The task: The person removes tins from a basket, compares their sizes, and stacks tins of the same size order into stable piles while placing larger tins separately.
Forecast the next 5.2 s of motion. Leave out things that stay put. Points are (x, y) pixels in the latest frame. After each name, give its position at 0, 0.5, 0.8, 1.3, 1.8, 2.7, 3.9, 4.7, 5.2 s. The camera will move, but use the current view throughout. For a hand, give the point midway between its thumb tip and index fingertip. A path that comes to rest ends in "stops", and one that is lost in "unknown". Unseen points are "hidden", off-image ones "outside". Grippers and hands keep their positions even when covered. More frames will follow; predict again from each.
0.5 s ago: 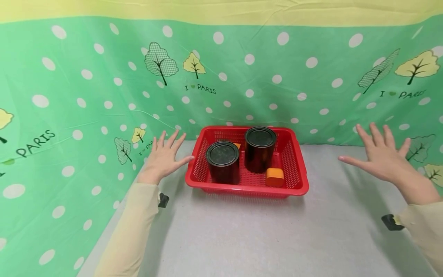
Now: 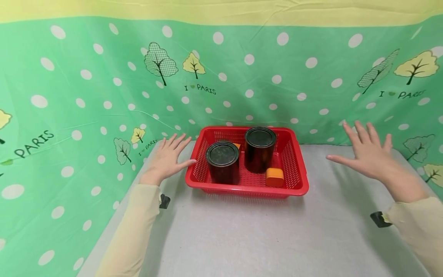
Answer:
right hand: (337, 139) (320, 138) (310, 138) (297, 140) (280, 142) (247, 147) (226, 153) (226, 156) (228, 150)

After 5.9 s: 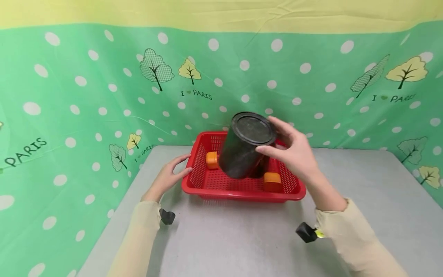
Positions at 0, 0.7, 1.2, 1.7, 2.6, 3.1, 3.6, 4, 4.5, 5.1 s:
large black cylindrical tin: (246, 145) (341, 132) (370, 139) (378, 151) (381, 153) stops
right hand: (261, 131) (370, 121) (396, 129) (402, 143) (409, 142) (397, 129) (345, 119) (309, 114) (278, 118) (260, 135)

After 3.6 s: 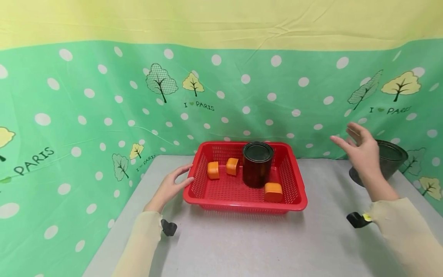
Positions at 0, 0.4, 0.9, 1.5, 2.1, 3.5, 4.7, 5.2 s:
smaller black cylindrical tin: (258, 165) (258, 165) (258, 165) (258, 165) (256, 163) (291, 142) (335, 161) (333, 163)
right hand: (343, 129) (308, 124) (278, 127) (261, 145) (259, 152) (304, 128) (349, 148) (346, 151)

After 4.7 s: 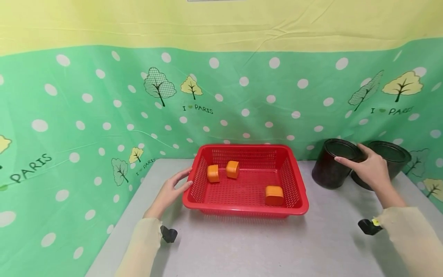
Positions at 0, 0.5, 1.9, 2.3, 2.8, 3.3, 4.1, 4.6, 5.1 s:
orange square tin: (233, 169) (233, 169) (233, 169) (233, 169) (233, 169) (233, 169) (227, 172) (227, 172) (227, 179)
right hand: (351, 150) (348, 153) (328, 134) (293, 128) (255, 129) (229, 155) (227, 165) (226, 169) (225, 173)

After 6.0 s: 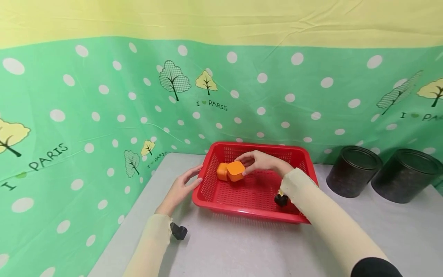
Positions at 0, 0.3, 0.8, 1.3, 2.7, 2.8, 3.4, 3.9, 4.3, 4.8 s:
orange square tin: (235, 171) (241, 166) (261, 164) (293, 165) (380, 193) (384, 198) (386, 207) stops
right hand: (237, 169) (242, 164) (264, 163) (298, 163) (385, 193) (391, 196) (399, 199) (391, 185) (331, 160) (242, 144)

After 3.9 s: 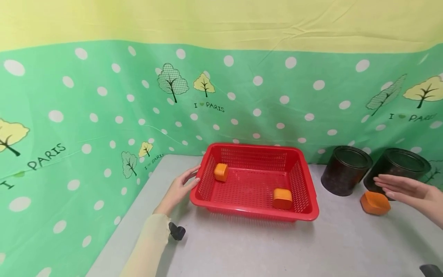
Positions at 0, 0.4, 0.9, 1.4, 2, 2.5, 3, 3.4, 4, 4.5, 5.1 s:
orange square tin: (221, 172) (221, 172) (221, 172) (221, 173) (222, 178) (227, 179) (226, 178) (231, 165) (312, 161) (388, 188) (388, 198)
right hand: (381, 183) (324, 159) (239, 144) (222, 169) (222, 174) (228, 173) (225, 179) (232, 165) (313, 161) (393, 187) (392, 195)

